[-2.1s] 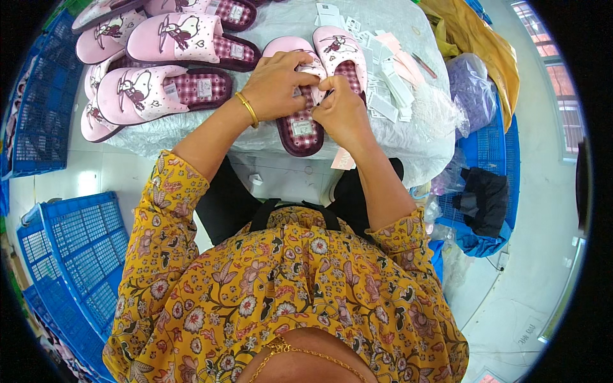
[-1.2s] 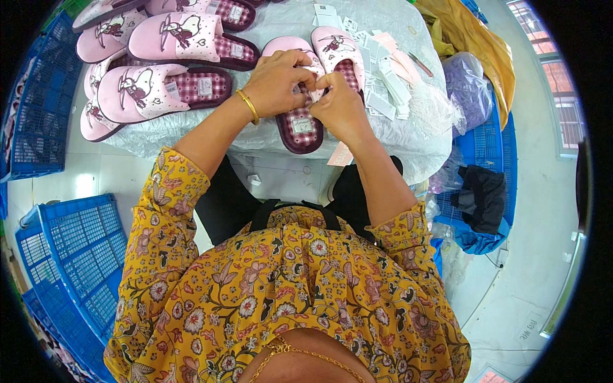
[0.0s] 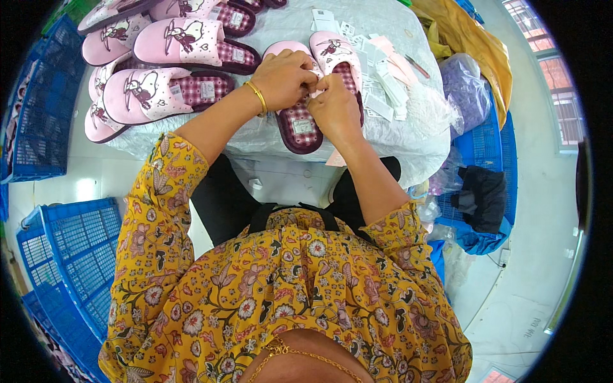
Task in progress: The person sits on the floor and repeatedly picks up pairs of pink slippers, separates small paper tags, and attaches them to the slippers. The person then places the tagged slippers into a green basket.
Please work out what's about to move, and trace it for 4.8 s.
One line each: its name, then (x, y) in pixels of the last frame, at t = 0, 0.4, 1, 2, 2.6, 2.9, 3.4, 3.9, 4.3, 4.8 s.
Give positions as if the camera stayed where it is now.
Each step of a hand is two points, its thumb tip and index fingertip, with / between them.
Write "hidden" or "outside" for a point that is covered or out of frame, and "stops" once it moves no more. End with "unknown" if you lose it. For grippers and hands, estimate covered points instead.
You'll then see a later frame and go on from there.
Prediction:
pair of pink slippers: (315, 86) (313, 86) (312, 88) (311, 83) (311, 83) (311, 83) (311, 83) (311, 83) (309, 87) (342, 64)
pink paper hang tag: (336, 159) (336, 159) (345, 148) (357, 126) (336, 128) (335, 129) (332, 132) (328, 131) (324, 133) (383, 110)
left hand: (302, 91)/(308, 87) (296, 84)/(306, 80) (304, 77)/(303, 72) (316, 86)/(318, 80) (328, 94)/(334, 93) (328, 96)/(332, 93) (328, 100)/(328, 95) (317, 91)/(322, 89) (261, 78)/(259, 75) (263, 85)/(261, 79)
right hand: (316, 100)/(323, 89) (330, 102)/(339, 91) (351, 141)/(356, 132) (355, 111)/(360, 107) (340, 102)/(347, 98) (337, 103)/(345, 97) (337, 109)/(339, 102) (333, 107)/(338, 105) (312, 88)/(325, 60) (366, 50)/(370, 36)

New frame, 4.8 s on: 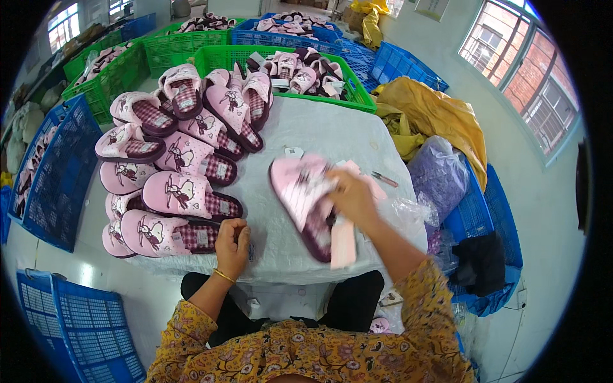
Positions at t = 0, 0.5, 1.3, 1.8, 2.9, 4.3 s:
pair of pink slippers: (161, 101) (161, 101) (161, 101) (160, 104) (218, 147) (282, 232)
left hand: (246, 229)/(244, 225) (249, 229)/(246, 225) (254, 233)/(251, 228) (255, 233)/(252, 227) (255, 235)/(242, 223) (229, 254)/(226, 240)
right hand: (327, 189)/(330, 173) (318, 109)/(319, 110) (162, 110)/(170, 75) (159, 107)/(163, 88) (241, 148)/(229, 138) (347, 170)/(356, 159)

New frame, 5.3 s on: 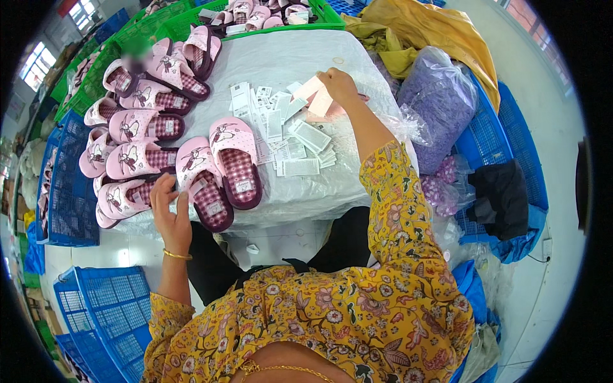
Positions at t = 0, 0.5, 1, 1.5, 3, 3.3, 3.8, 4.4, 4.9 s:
pink paper hang tag: (308, 89) (294, 91) (250, 93) (363, 128) (351, 170) (331, 176) (325, 198) (328, 202) (327, 203)
pink paper hang tag: (322, 101) (316, 109) (284, 122) stops
clear plastic loop fastener: hidden hidden hidden hidden (352, 212) (372, 223) (350, 239) (319, 214) (319, 214)
left hand: (184, 193)/(175, 179) (269, 106)/(268, 104) (229, 102)/(233, 107) (340, 125)/(341, 127) (323, 167)/(326, 175) (305, 176)/(306, 184) (304, 192)/(305, 196) (312, 209)/(315, 201) (311, 211)/(315, 203)
right hand: (317, 75)/(323, 78) (311, 71)/(319, 83) (337, 106)/(343, 99) (364, 185)/(370, 178) (359, 224)/(361, 222) (382, 217)/(380, 216) (388, 207)/(384, 202) (319, 214)/(330, 195) (320, 214)/(328, 197)

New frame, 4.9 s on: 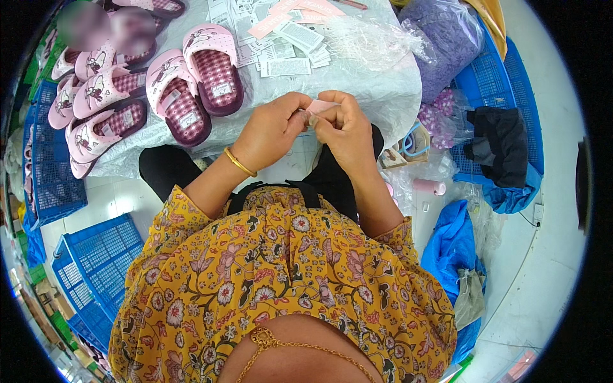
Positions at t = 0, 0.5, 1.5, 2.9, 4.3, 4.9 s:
pink paper hang tag: (321, 106) (308, 132) hidden hidden hidden hidden
clear plastic loop fastener: (311, 119) (309, 143) (317, 116) (328, 128) hidden hidden
long white barcode label: (220, 11) (220, 11) (222, 17) (242, 2) (307, 95) (294, 141)
long white barcode label: hidden hidden (226, 25) (236, 17) (267, 64) (267, 64)
left hand: (302, 115)/(307, 106) (296, 125)/(300, 124) (212, 8)/(206, 3) outside (297, 107)/(299, 107) (300, 121)/(299, 109)
right hand: (313, 119)/(322, 101) (311, 141)/(317, 128) (319, 117)/(321, 115) (330, 131)/(332, 130) (321, 108)/(326, 102) (315, 119)/(319, 113)

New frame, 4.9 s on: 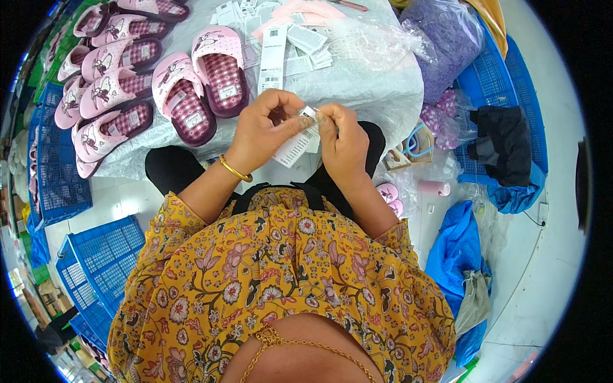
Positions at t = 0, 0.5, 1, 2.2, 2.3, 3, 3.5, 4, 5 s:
clear plastic loop fastener: hidden hidden hidden hidden hidden hidden hidden (309, 131) (335, 114)
long white barcode label: (298, 140) (299, 137) (301, 140) (300, 130) (300, 130) (309, 120) (309, 135) (302, 139) (316, 133)
left hand: (304, 120)/(302, 109) (303, 114)/(306, 117) (306, 116)/(306, 117) (300, 113)/(296, 115) (300, 115)/(295, 115) (303, 125)/(301, 121) (304, 129)/(301, 129) (296, 124)/(291, 127) (295, 76)/(302, 66)
right hand: (318, 118)/(323, 112) (322, 111)/(326, 106) (318, 110)/(323, 105) (314, 122)/(322, 105) (314, 122)/(322, 105) (313, 123)/(313, 115) (311, 130)/(311, 122) (308, 142)/(313, 127) (335, 116)/(337, 112)

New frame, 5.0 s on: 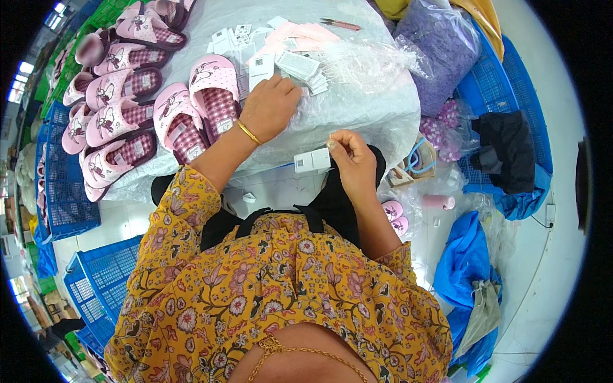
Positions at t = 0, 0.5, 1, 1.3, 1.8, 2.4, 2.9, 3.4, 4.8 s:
pink paper hang tag: hidden hidden hidden hidden hidden hidden hidden (306, 163) (319, 163)
clear plastic loop fastener: (330, 141) hidden hidden hidden hidden hidden hidden (318, 146) hidden
long white barcode label: (312, 161) (320, 153) (320, 168) (332, 175) (323, 165) (322, 165) hidden hidden (317, 154)
small white paper tag: (295, 94) (315, 113) (307, 122) (306, 137) (312, 127) (316, 143) (310, 153) hidden hidden
small white QR code tag: hidden hidden hidden hidden hidden hidden (236, 31) (242, 31) (316, 96)
left hand: (290, 104)/(296, 94) (301, 117)/(309, 112) (301, 114)/(297, 116) (305, 129)/(297, 130) (304, 134)/(302, 130) (308, 144)/(311, 137) (308, 143)/(306, 141) (246, 31)/(235, 30) (300, 102)/(314, 90)
right hand: (331, 142)/(332, 139) (328, 114)/(327, 113) (327, 136)/(328, 133) (322, 137)/(327, 126) (316, 138)/(325, 121) (319, 143)/(322, 138) (317, 148)/(322, 135) (320, 146)/(321, 140) (310, 108)/(324, 90)

